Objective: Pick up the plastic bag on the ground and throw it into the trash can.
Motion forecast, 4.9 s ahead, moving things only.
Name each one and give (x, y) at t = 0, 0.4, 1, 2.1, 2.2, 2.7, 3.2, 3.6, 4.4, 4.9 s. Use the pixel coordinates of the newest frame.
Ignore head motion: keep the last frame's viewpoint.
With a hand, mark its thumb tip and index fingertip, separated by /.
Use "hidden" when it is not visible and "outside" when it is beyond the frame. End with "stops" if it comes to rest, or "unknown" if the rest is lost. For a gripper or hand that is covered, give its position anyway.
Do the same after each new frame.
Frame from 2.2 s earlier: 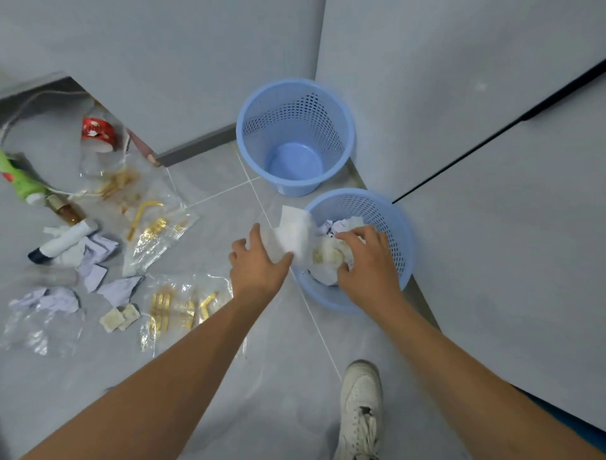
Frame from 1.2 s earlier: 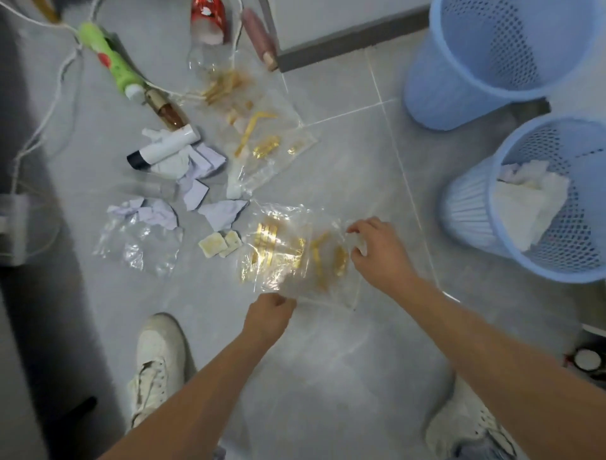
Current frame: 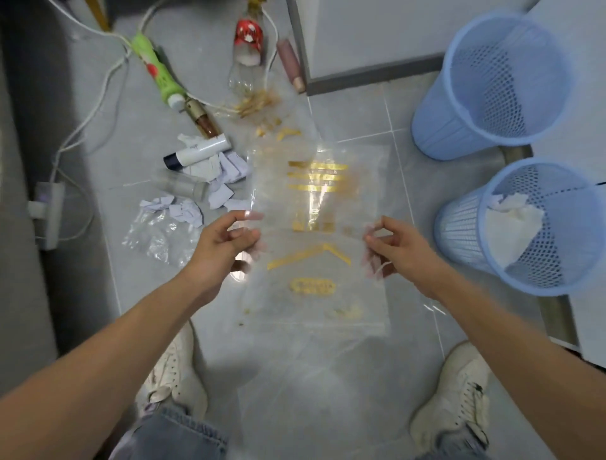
clear plastic bag with gold print: (315, 237) (288, 227) (328, 187) (467, 212) (517, 218) (533, 222) (523, 219) (502, 223) (508, 234) (508, 234)
left hand: (258, 232)/(263, 219) (200, 145)/(226, 154) (302, 76)/(280, 30) (431, 173)/(430, 159) (485, 182)/(485, 169) (510, 235)/(541, 200) (494, 224)/(520, 199) (483, 241)/(490, 214) (537, 235)/(539, 215) (209, 238)/(204, 216)
right hand: (367, 238)/(368, 240) (391, 180)/(370, 188) (357, 173)/(353, 173) (494, 220)/(507, 194) (541, 227)/(558, 205) (530, 244)/(546, 226) (522, 243)/(532, 220) (496, 260)/(499, 221) (569, 229)/(561, 207) (280, 215)/(273, 197)

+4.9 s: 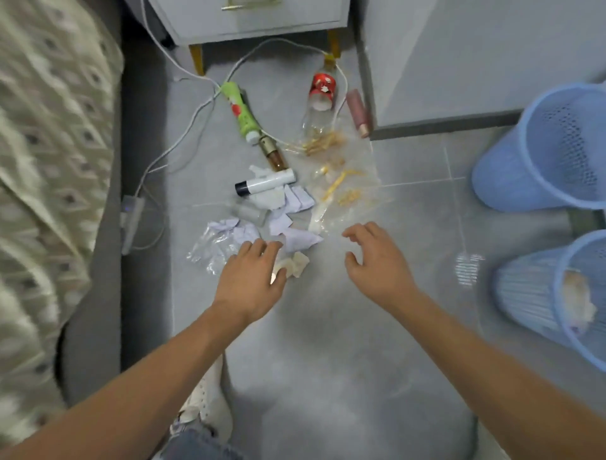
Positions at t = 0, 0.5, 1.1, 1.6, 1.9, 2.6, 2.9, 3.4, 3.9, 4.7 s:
small square cream wrapper: (286, 267) (286, 267) (290, 273) (478, 258) outside hidden hidden hidden hidden hidden
small square cream wrapper: (299, 263) (305, 267) (313, 271) (510, 267) outside hidden hidden hidden hidden hidden
crinkled clear plastic bag: (213, 251) (213, 251) (213, 251) (213, 251) (213, 251) (213, 251) (213, 251) (213, 251) (226, 259) (442, 187)
triangular white paper scrap: (300, 239) (300, 239) (300, 239) (300, 239) (300, 239) (300, 239) (300, 239) (300, 239) (286, 258) (485, 230)
left hand: (283, 269)/(278, 247) (247, 290)/(249, 270) (285, 279)/(289, 266) (467, 263)/(479, 256) outside (357, 267)/(357, 251) (183, 294)/(189, 281) (226, 269)/(212, 252) (223, 277)/(222, 268) (433, 196)/(437, 192)
right hand: (351, 254)/(346, 237) (289, 280)/(280, 258) (316, 278)/(318, 272) (505, 280)/(521, 274) outside (411, 258)/(414, 239) (244, 259)/(243, 245) (283, 253)/(291, 237) (287, 258)/(289, 257) (491, 235)/(491, 223)

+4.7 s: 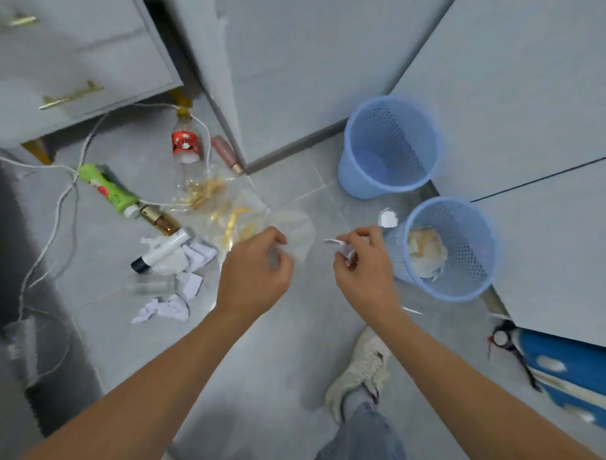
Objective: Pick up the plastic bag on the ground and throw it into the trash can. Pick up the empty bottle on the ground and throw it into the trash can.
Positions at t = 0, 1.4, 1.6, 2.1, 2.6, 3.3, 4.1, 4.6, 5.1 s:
white bottle with black cap: (161, 250) (161, 250) (161, 250) (161, 250) (149, 240) (265, 104) (381, 163) (372, 155) (372, 155)
amber bottle with gold cap: (160, 220) (160, 220) (160, 220) (156, 215) (159, 211) (319, 144) (382, 174) hidden hidden
left hand: (281, 253)/(285, 247) (121, 241)/(123, 235) (32, 248)/(38, 243) (164, 255)/(152, 242) (144, 251)/(137, 239) (282, 122)/(272, 98) (374, 159)/(376, 158) (328, 149)/(333, 141) (102, 261)/(107, 250)
right hand: (341, 255)/(338, 246) (207, 235)/(203, 222) (123, 231)/(120, 222) (155, 226)/(157, 209) (160, 219)/(165, 207) (315, 145)/(327, 123) (386, 166)/(391, 166) (380, 159)/(381, 157) (195, 235)/(193, 228)

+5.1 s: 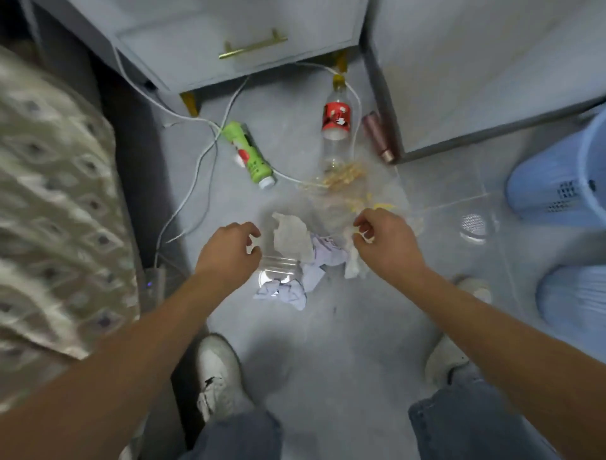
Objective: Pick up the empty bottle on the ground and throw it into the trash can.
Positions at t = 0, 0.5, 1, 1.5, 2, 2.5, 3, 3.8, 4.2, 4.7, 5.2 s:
clear plastic jar: (279, 269) (279, 269) (252, 243) (310, 216) outside (590, 162) (571, 171) (571, 171) (571, 171) (571, 171) hidden
green drink bottle: (248, 155) (248, 155) (244, 151) (368, 197) outside (591, 185) (601, 208) stops
clear bottle with red label and yellow cap: (336, 123) (336, 123) (336, 123) (336, 123) (336, 123) (336, 123) (336, 123) (336, 123) (339, 117) (365, 156) outside
pink cosmetic bottle: (379, 137) (379, 137) (379, 137) (379, 137) (379, 137) (379, 137) (379, 137) (379, 137) (358, 136) (412, 171) outside
left hand: (256, 246)/(259, 233) (272, 274)/(267, 247) (260, 256)/(243, 235) (337, 236)/(322, 188) outside (599, 173)/outside (564, 179)/(572, 161) (326, 137)/(306, 129) (355, 125)/(326, 126) (380, 190)/(359, 147) outside
right hand: (358, 238)/(357, 229) (280, 222)/(284, 205) (245, 182)/(261, 165) (380, 215)/(396, 179) outside outside outside (373, 153)/(371, 118) (366, 148)/(365, 131) (410, 171)/(417, 159) outside

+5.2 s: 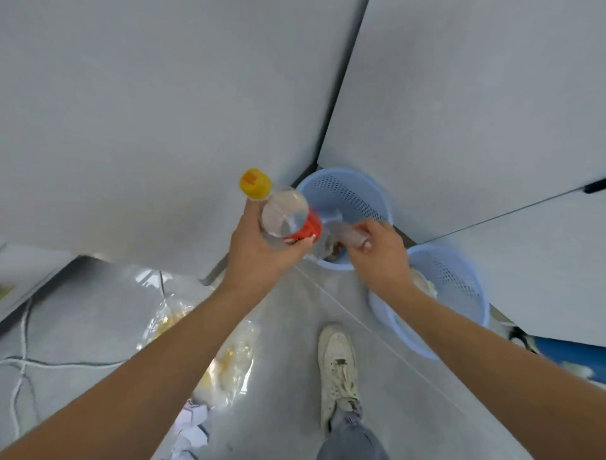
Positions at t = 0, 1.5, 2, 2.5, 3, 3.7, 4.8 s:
clear bottle with red label and yellow cap: (289, 216) (319, 236) stops
clear plastic bag with gold print: (220, 359) (220, 359) (220, 359) (218, 349) (216, 344) (98, 428) outside
left hand: (315, 240)/(285, 201) outside/(131, 442) (199, 436)/(196, 404) (191, 389)/(176, 375) (185, 376)/(172, 374) outside outside
right hand: (351, 242)/(353, 234) (217, 398)/(217, 384) (220, 375)/(187, 353) (238, 340)/(244, 313) (245, 339)/(240, 340) (150, 404)/(131, 400) outside/(44, 447)

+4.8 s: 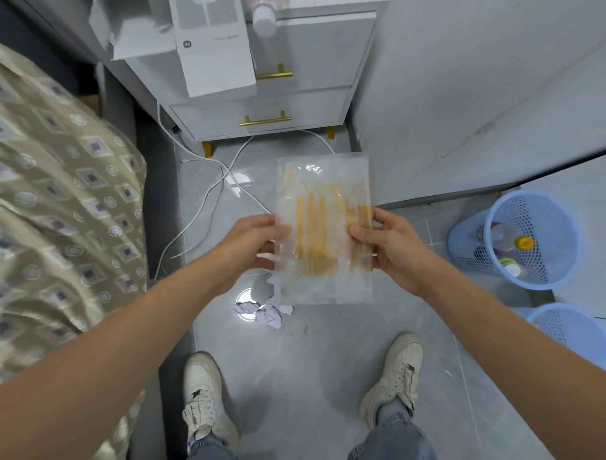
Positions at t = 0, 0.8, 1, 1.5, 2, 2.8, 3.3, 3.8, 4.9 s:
clear plastic bag with gold print: (323, 230) (320, 255) (329, 252) (479, 322) (575, 359) (522, 338) (547, 353) (547, 353) hidden
twisted white tissue: (326, 262) (326, 262) (326, 262) (326, 262) (326, 262) (326, 262) (326, 262) (326, 262) (326, 279)
left hand: (292, 229)/(289, 234) (296, 233)/(299, 220) (307, 234)/(304, 212) (475, 315)/(488, 291) (571, 361)/(586, 340) (498, 350)/(510, 336) (555, 375)/(564, 354) (401, 345)/(405, 315) (289, 290)/(295, 283)
right hand: (348, 232)/(345, 222) (355, 252)/(352, 229) (362, 255)/(373, 221) (517, 339)/(527, 334) (600, 385)/outside (533, 354)/(525, 349) (573, 386)/(576, 366) (446, 354)/(449, 327) (330, 284)/(327, 279)

